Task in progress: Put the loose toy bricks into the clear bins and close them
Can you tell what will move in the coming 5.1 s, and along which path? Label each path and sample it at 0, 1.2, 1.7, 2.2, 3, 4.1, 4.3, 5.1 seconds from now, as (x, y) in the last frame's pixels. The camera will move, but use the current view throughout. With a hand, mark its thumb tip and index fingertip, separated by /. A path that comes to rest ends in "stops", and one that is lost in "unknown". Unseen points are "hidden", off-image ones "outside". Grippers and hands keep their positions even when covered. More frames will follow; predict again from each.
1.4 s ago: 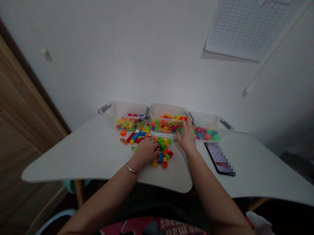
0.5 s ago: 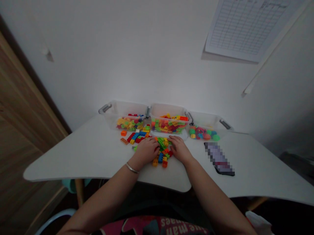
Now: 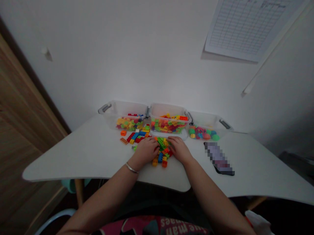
small lime green brick: (170, 143) (179, 137) (187, 120) hidden hidden hidden hidden hidden
yellow square brick: (166, 142) (166, 142) (166, 142) (166, 142) (167, 142) (172, 137) (176, 128) (173, 117)
right hand: (170, 146)/(166, 141) (177, 136)/(174, 133) (184, 121)/(183, 117) (177, 129)/(179, 117) (173, 143)/(165, 137) (172, 139)/(172, 132) (176, 131)/(176, 124) (174, 121)/(174, 114)

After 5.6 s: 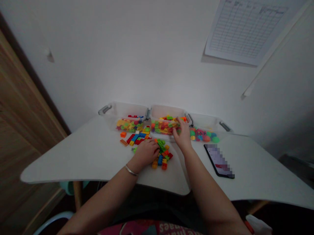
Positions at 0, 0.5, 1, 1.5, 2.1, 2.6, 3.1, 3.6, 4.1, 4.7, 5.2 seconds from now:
small amber brick: (166, 153) (166, 153) (167, 152) (173, 146) (179, 138) (183, 126) hidden hidden hidden hidden hidden
red brick: (170, 156) (170, 156) (170, 156) (170, 156) (170, 156) (170, 156) (170, 156) (170, 156) (170, 153) (171, 150) (173, 148)
right hand: (175, 128)/(176, 118) (172, 144)/(168, 144) (169, 147)/(165, 147) (173, 148)/(169, 144) (178, 139)/(177, 135) (182, 126)/(178, 124) (177, 128)/(176, 120) (174, 133)/(172, 123) (164, 150)/(159, 146) (170, 147)/(166, 143) (172, 149)/(167, 144)

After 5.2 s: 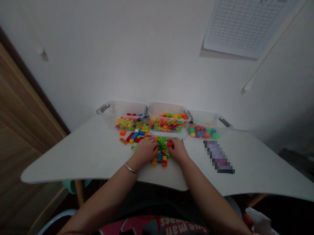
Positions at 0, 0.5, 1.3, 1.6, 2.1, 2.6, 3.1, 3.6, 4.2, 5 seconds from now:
red brick: (172, 145) (173, 143) (185, 115) (182, 117) (179, 117) hidden hidden hidden hidden hidden
orange square brick: (169, 144) (168, 143) (168, 143) (168, 143) (168, 143) (168, 143) (168, 143) (171, 140) (181, 117) (182, 116)
right hand: (171, 147)/(166, 141) (172, 144)/(169, 139) (182, 117)/(182, 111) (180, 119)/(184, 110) (176, 128)/(180, 115) (170, 143)/(165, 139) (170, 145)/(165, 141) (172, 142)/(169, 137) (184, 120)/(179, 116) (176, 123)/(177, 113)

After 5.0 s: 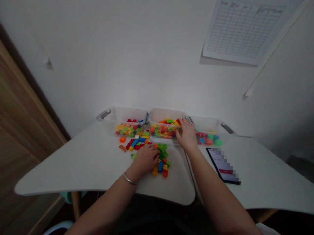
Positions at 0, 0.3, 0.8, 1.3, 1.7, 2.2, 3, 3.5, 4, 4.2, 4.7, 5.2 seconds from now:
small lime green brick: (165, 147) (165, 147) (166, 148) (170, 148) (171, 148) (173, 149) (182, 124) hidden hidden hidden hidden hidden
long lime green brick: (162, 151) (162, 151) (162, 151) (162, 151) (162, 151) (162, 151) (162, 151) (162, 151) (163, 151) (167, 150) (170, 150) (170, 150)
right hand: (177, 130)/(179, 120) (169, 142)/(164, 140) (170, 150)/(163, 147) (171, 150)/(166, 145) (171, 150)/(167, 148) (174, 150)/(170, 147) (182, 126)/(179, 122) (177, 135)/(176, 126) (167, 153)/(162, 150) (170, 151)/(166, 148) (169, 153)/(167, 148) (171, 152)/(169, 147)

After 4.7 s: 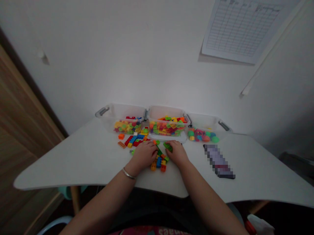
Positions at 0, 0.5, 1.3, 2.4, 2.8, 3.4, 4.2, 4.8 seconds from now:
long lime green brick: (168, 146) (168, 146) (182, 122) hidden hidden hidden hidden hidden
lime green square brick: hidden (172, 149) (172, 150) (173, 149) (173, 150) (175, 144) (177, 123) hidden
right hand: (167, 149)/(165, 144) (169, 148)/(167, 144) (184, 126)/(180, 124) (171, 150)/(169, 142) (172, 152)/(169, 145) (175, 146)/(171, 141) (176, 129)/(176, 121) (175, 138)/(172, 129)

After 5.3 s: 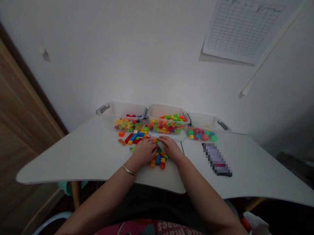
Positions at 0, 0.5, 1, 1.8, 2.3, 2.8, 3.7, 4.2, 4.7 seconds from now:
small lime green brick: (158, 140) (158, 140) (164, 144) (180, 130) (180, 120) hidden hidden hidden hidden
left hand: (156, 149)/(157, 149) (156, 149)/(157, 150) (156, 149)/(156, 149) (156, 149)/(157, 149) (156, 149)/(157, 149) (156, 149)/(157, 149) (156, 149)/(156, 149) (154, 148)/(157, 147) (154, 147)/(157, 142)
right hand: (167, 146)/(157, 139) (165, 145)/(161, 142) (166, 145)/(160, 143) (179, 132)/(181, 132) (179, 122)/(176, 121) (176, 126)/(175, 117) (168, 144)/(163, 142) (162, 150)/(159, 144) (163, 147)/(162, 142)

